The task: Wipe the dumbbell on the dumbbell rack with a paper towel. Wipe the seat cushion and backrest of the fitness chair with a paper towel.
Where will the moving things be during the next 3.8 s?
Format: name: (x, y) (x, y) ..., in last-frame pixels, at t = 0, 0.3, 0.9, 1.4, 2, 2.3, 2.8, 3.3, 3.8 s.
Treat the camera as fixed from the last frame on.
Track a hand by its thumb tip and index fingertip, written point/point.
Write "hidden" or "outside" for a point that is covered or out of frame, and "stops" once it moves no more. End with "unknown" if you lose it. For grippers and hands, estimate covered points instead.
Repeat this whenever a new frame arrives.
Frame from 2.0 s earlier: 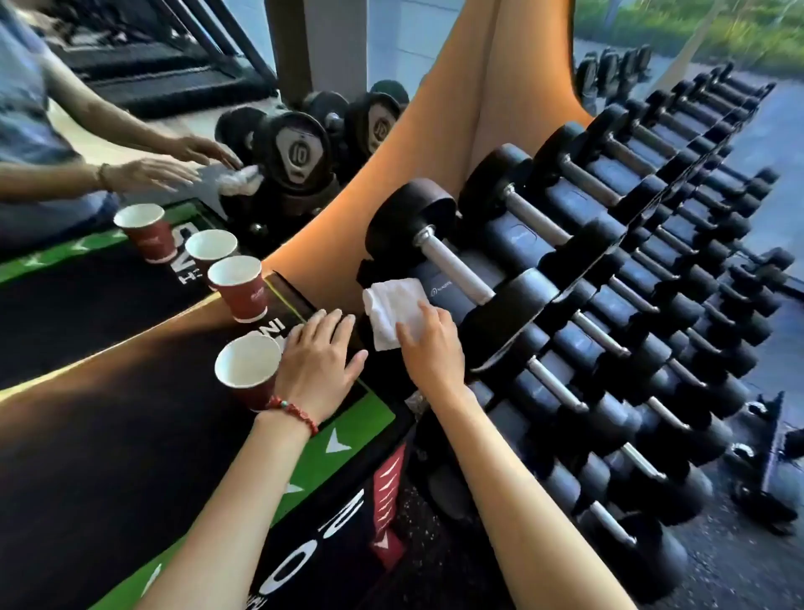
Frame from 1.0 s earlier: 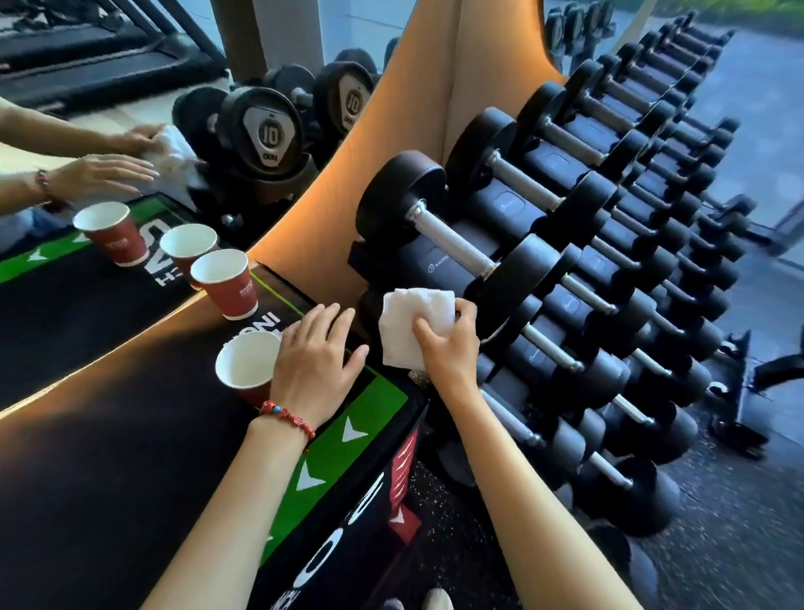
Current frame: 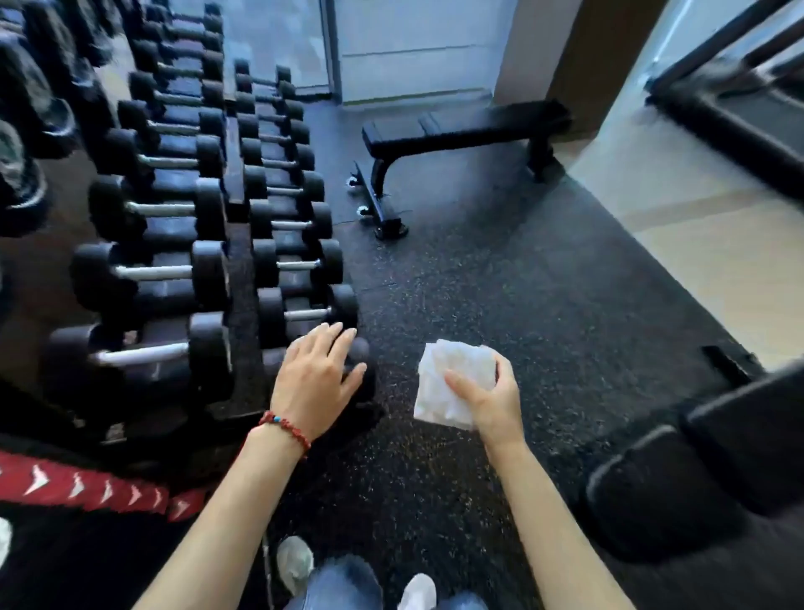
white folded paper towel: (452, 382) (596, 442) (698, 431) (765, 408) (761, 479) (712, 498) (668, 503) (634, 468) (616, 469)
left hand: (360, 365)/(344, 345) (515, 392)/(494, 368) (617, 363)/(597, 350) (676, 378)/(644, 366) (701, 480)/(663, 469) (663, 509)/(634, 494) (623, 517)/(603, 497) stops
right hand: (443, 371)/(477, 344) (594, 424)/(635, 409) (701, 414)/(735, 415) (766, 396)/(783, 383) (757, 470)/(753, 444) (708, 493)/(706, 465) (663, 502)/(664, 475) (631, 468)/(635, 451) (614, 469)/(614, 453)

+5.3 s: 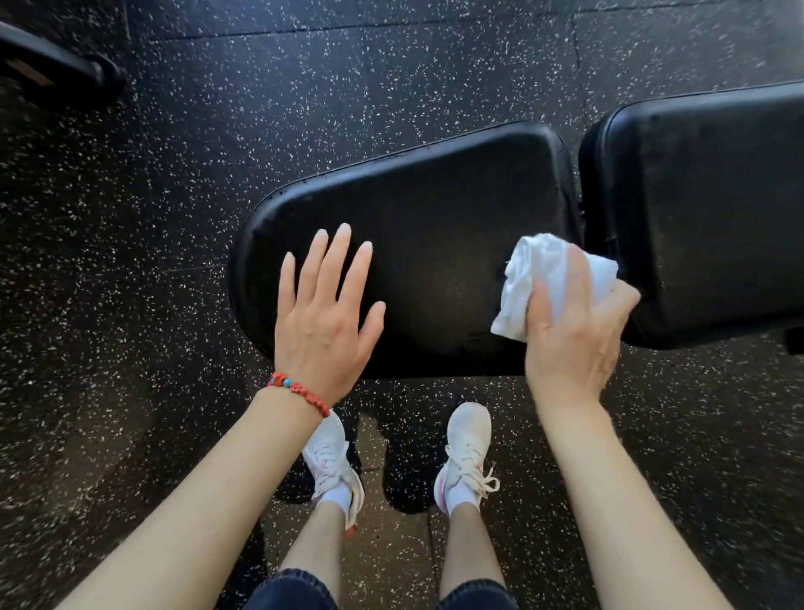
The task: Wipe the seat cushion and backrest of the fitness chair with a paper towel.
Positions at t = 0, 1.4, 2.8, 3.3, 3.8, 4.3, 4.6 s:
white folded paper towel: (546, 283) (644, 172) (719, 165) outside outside (778, 130) outside
left hand: (371, 293)/(357, 242) (542, 260)/(528, 213) (634, 225)/(623, 176) (683, 231)/(671, 181) (692, 227)/(674, 180) (710, 214)/(688, 169) (739, 209)/(721, 161)
right hand: (532, 276)/(567, 247) (627, 167)/(665, 139) (712, 156)/(736, 132) outside outside (782, 116)/(794, 100) outside

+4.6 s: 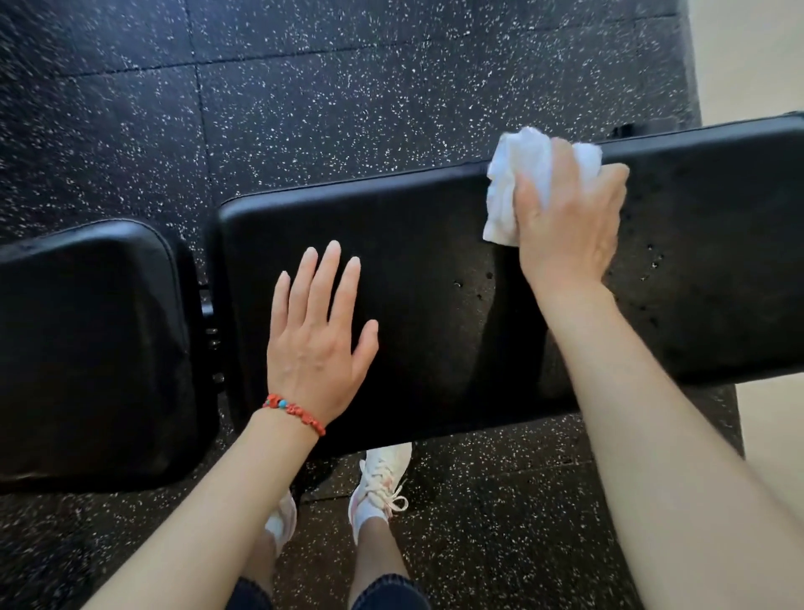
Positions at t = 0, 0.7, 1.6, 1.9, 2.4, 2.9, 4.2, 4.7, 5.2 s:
white folded paper towel: (533, 180) (478, 356) (575, 284) (591, 185) (653, 246) (707, 311) (707, 142) outside outside
left hand: (364, 311)/(345, 256) (407, 341)/(400, 288) (489, 296)/(469, 242) (520, 298)/(501, 247) (566, 291)/(549, 238) (622, 263)/(610, 210) (659, 246)/(648, 193) (728, 237)/(717, 185) (767, 239)/(756, 188)
right hand: (526, 165)/(563, 137) (460, 347)/(493, 318) (561, 277)/(594, 249) (587, 173)/(612, 147) (647, 230)/(671, 203) (696, 302)/(722, 268) (715, 126)/(716, 122) outside outside

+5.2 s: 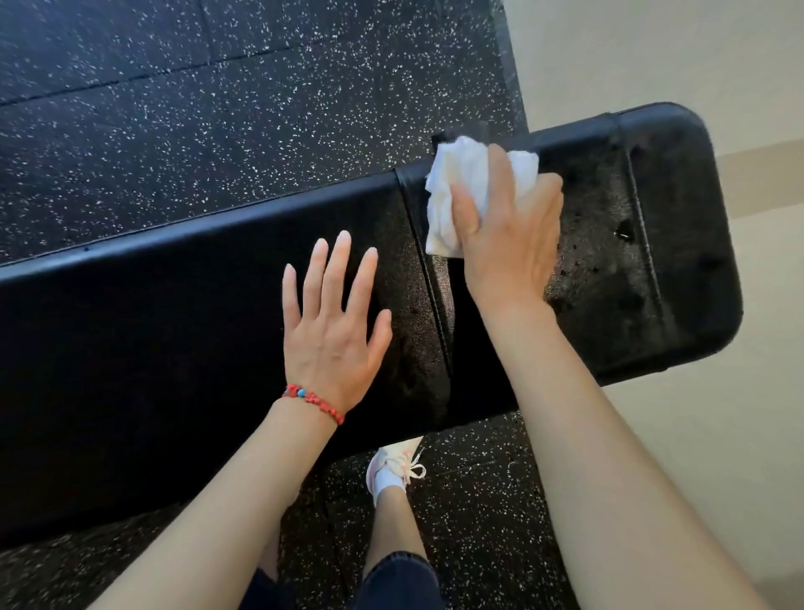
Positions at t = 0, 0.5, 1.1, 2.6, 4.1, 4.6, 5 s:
white folded paper towel: (472, 191) (537, 222) (591, 267) (643, 190) outside outside hidden
left hand: (379, 302)/(364, 248) (446, 280)/(430, 226) (456, 280)/(439, 223) (551, 258)/(530, 206) (674, 473)/(630, 383) outside unknown
right hand: (456, 185)/(496, 152) (528, 216)/(564, 186) (579, 255)/(624, 229) (638, 188)/(656, 150) outside outside unknown

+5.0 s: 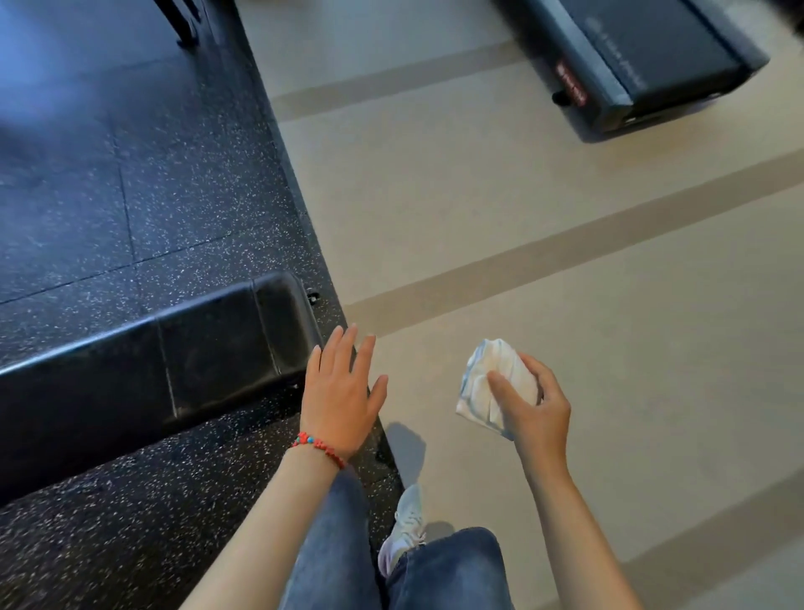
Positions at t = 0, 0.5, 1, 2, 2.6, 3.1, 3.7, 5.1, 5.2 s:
white folded paper towel: (495, 385) (478, 210) (446, 26) outside outside outside outside outside outside
left hand: (382, 375)/(365, 348) (382, 215)/(366, 212) (370, 45)/(354, 58) outside outside outside outside outside outside
right hand: (492, 373)/(510, 354) (475, 200)/(488, 182) (443, 17)/(452, 1) outside outside outside outside outside outside

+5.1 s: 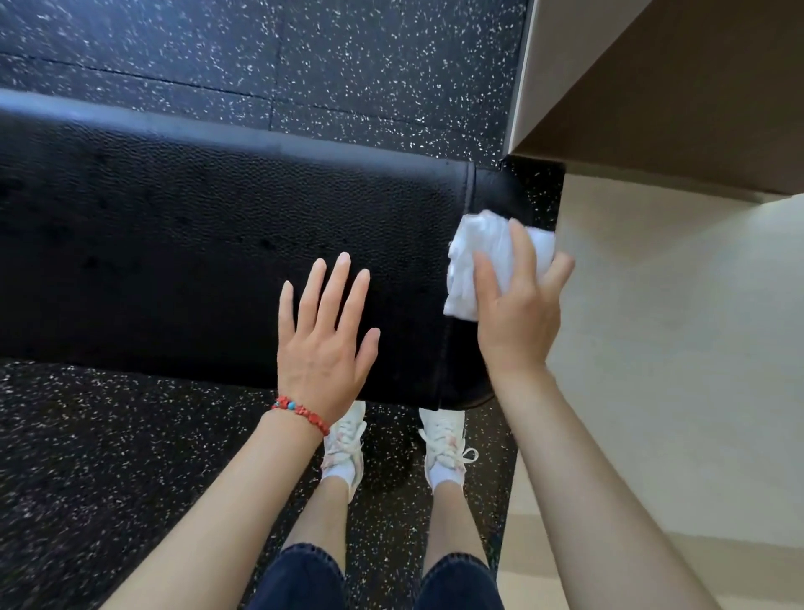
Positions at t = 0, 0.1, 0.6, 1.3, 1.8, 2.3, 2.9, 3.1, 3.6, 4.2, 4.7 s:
white folded paper towel: (491, 262) (497, 215) (442, 345) (397, 338) (331, 320) (274, 252) (202, 243) (175, 295) (133, 274) (70, 220) (10, 170)
left hand: (370, 319)/(357, 268) (369, 319)/(356, 269) (317, 315)/(305, 263) (300, 310)/(285, 260) (195, 292)/(174, 243) (196, 296)/(177, 245) (132, 295)/(106, 245) (97, 296)/(72, 245) (46, 281)/(17, 232) outside outside
right hand: (479, 251)/(512, 221) (488, 206)/(518, 176) (427, 335)/(457, 306) (379, 332)/(412, 302) (309, 308)/(340, 277) (254, 249)/(287, 218) (184, 240)/(213, 207) (156, 285)/(188, 250) (112, 265)/(143, 228) (48, 215)/(78, 183) outside/(14, 130)

